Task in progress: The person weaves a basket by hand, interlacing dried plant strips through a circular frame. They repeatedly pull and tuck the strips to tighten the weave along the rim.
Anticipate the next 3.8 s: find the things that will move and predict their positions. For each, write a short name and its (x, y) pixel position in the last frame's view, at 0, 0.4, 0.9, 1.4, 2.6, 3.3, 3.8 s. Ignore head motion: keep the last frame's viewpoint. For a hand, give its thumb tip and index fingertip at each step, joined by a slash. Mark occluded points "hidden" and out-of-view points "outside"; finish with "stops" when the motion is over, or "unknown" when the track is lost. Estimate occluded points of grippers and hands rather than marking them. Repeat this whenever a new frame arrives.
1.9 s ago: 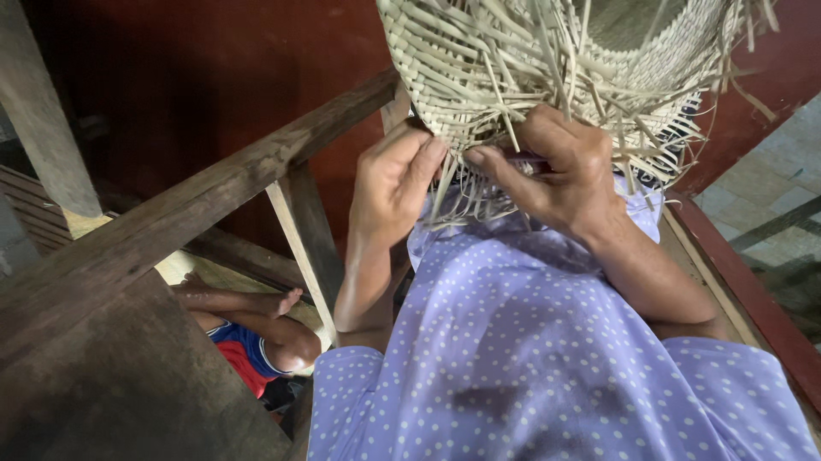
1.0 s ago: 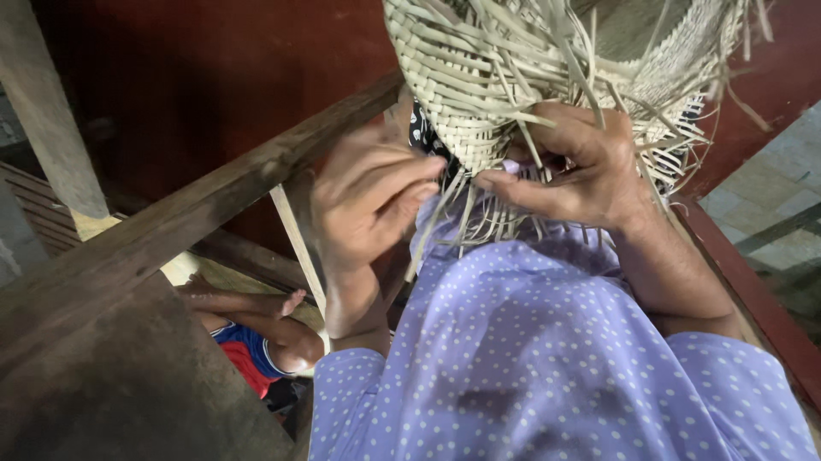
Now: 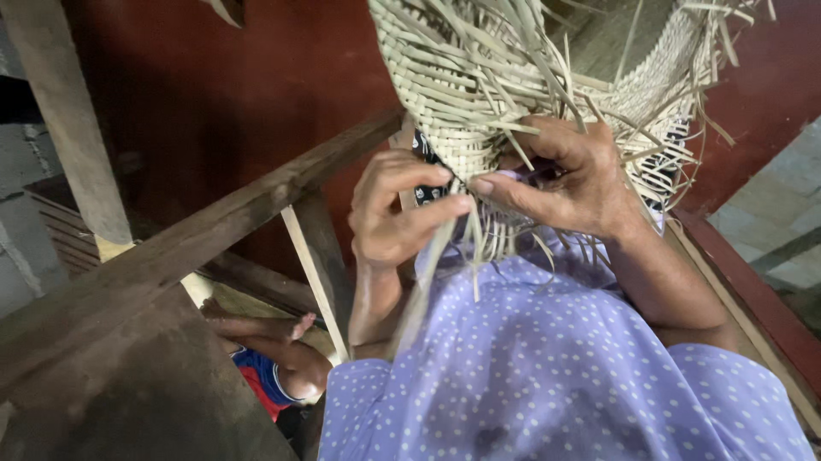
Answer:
left hand: (470, 200)/(460, 191) (440, 312)/(436, 312) (451, 202)/(449, 193) (454, 200)/(453, 189) (449, 194)/(449, 187) stops
right hand: (475, 183)/(512, 177) (476, 185)/(517, 178) (491, 179)/(508, 173) (472, 188)/(542, 189) (464, 196)/(539, 193) (468, 197)/(532, 197) (469, 186)/(514, 187)

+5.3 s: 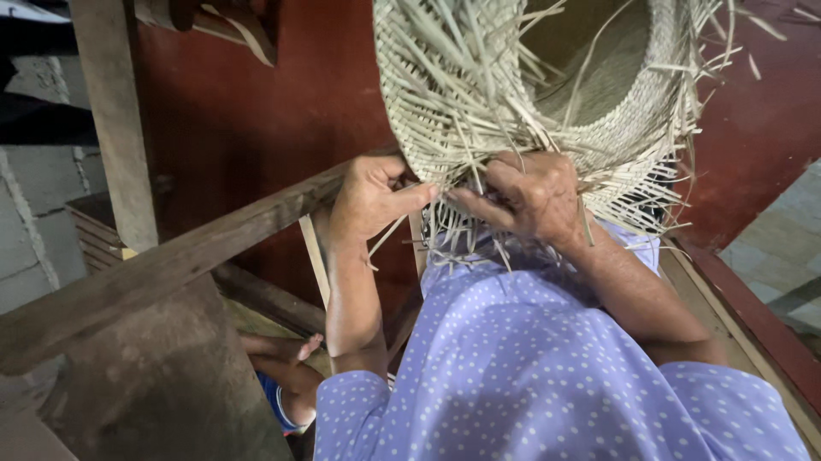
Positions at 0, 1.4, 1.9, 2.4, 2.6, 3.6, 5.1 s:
woven straw hat-shaped basket: (545, 102) (539, 133) (536, 134) (532, 134) (534, 126) (528, 111) (540, 119)
left hand: (435, 190)/(421, 192) (442, 193)/(427, 193) (444, 182)/(442, 193) (434, 192)/(439, 203) (443, 195)/(440, 205) (454, 224)/(446, 230) (448, 246)/(457, 233)
right hand: (459, 197)/(500, 197) (470, 193)/(492, 197) (471, 195)/(492, 201) (473, 203)/(500, 205) (470, 204)/(493, 206) (471, 222)/(487, 213) (478, 204)/(496, 198)

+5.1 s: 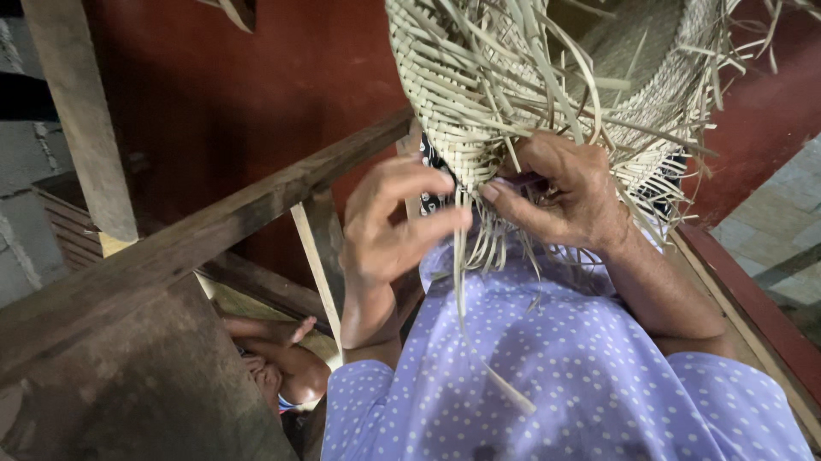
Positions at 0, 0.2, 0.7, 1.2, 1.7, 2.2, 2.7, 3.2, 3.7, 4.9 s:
woven straw hat-shaped basket: (564, 96) (561, 97) (561, 100) (558, 99) (558, 102) (559, 101) (561, 106) (549, 117) stops
slim purple weaving tool: (523, 183) (521, 183) (519, 186) (518, 184) (518, 183) (522, 191) (588, 183) (650, 176) (612, 239) hidden
left hand: (460, 239)/(470, 223) (438, 356)/(447, 361) (457, 204)/(454, 189) (448, 191)/(451, 184) (469, 196)/(459, 179) (459, 203)/(437, 187) (452, 170)/(442, 201) (434, 155)/(431, 182) (450, 183)/(428, 200) (460, 178)/(448, 197)
right hand: (490, 190)/(509, 184) (494, 188)/(506, 183) (486, 188)/(506, 183) (485, 187)/(507, 181) (489, 195)/(505, 187) (487, 194)/(519, 188) (482, 190)/(534, 188) (586, 185)/(646, 183) (563, 249)/(578, 229) (485, 186)/(511, 199)

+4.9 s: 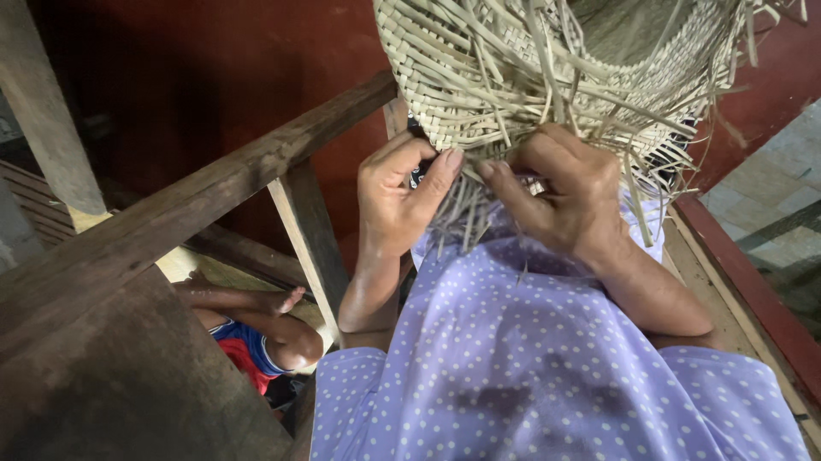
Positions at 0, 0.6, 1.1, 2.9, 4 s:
woven straw hat-shaped basket: (558, 77) (559, 74) (562, 74) (565, 65) (618, 37)
slim purple weaving tool: hidden hidden (519, 173) (521, 161) (557, 166)
left hand: (458, 152)/(444, 174) (448, 167)/(440, 192) (459, 169)/(443, 199) unknown
right hand: (485, 162)/(514, 176) (482, 171)/(518, 180) (474, 186)/(514, 174) (481, 177)/(511, 166) (393, 257)/(373, 235)

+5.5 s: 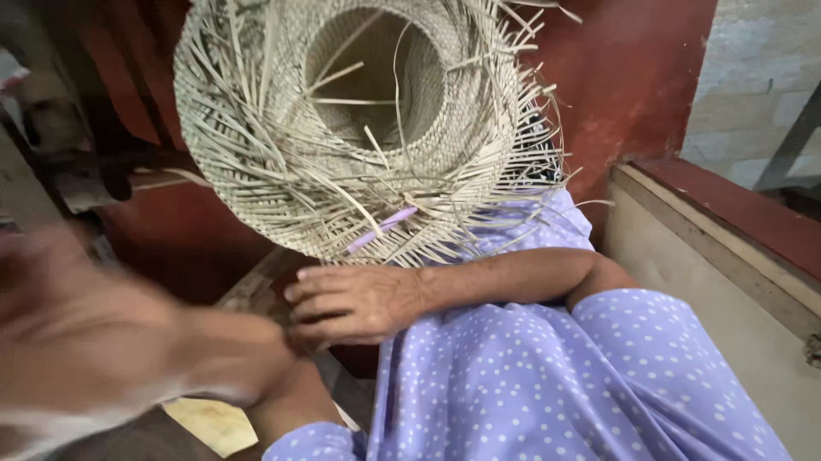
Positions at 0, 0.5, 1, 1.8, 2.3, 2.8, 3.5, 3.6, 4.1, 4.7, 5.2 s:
woven straw hat-shaped basket: (366, 115) (366, 115) (370, 113) (375, 101) (363, 107) (349, 95) (349, 120) (367, 139) (385, 139) (390, 147) (397, 151)
slim purple weaving tool: (382, 229) (382, 229) hidden hidden hidden hidden (365, 251) (371, 244) (380, 230) (385, 229) (390, 227)
right hand: (326, 341)/(295, 321) (419, 264)/(411, 260) (375, 246)/(365, 233) (355, 263)/(355, 233) (346, 289)/(380, 254) (345, 295)/(376, 273) (361, 264)/(368, 256) (374, 256)/(375, 245) (378, 242)/(388, 231) (381, 240)/(398, 230) (384, 231)/(406, 229)

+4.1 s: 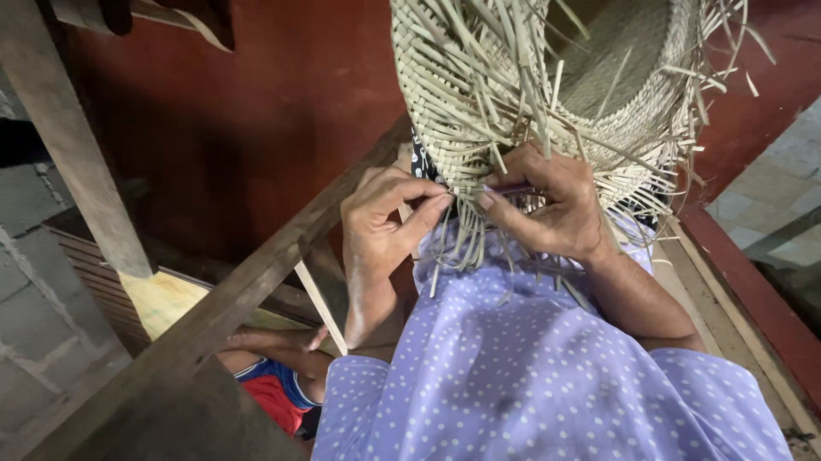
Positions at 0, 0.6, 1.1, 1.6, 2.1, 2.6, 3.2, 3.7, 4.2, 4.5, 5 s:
woven straw hat-shaped basket: (552, 96) (547, 106) (550, 113) (551, 115) (556, 117) (553, 120) stops
left hand: (450, 194)/(442, 189) (455, 199)/(448, 193) (454, 202)/(447, 201) (454, 209)/(451, 203) (466, 202)/(461, 192) (469, 198)/(463, 187) (466, 197)/(462, 189) (465, 196)/(462, 188) (472, 198)/(466, 185) (485, 213)/(478, 186) (485, 208)/(476, 189)
right hand: (480, 198)/(493, 191) (481, 197)/(501, 194) (487, 189)/(507, 196) (498, 186)/(518, 194) (492, 197)/(519, 190) (488, 196)/(518, 189) (485, 197)/(509, 186) (484, 197)/(508, 188) (487, 200)/(507, 187) (491, 207)/(499, 193) (502, 203)/(502, 191)

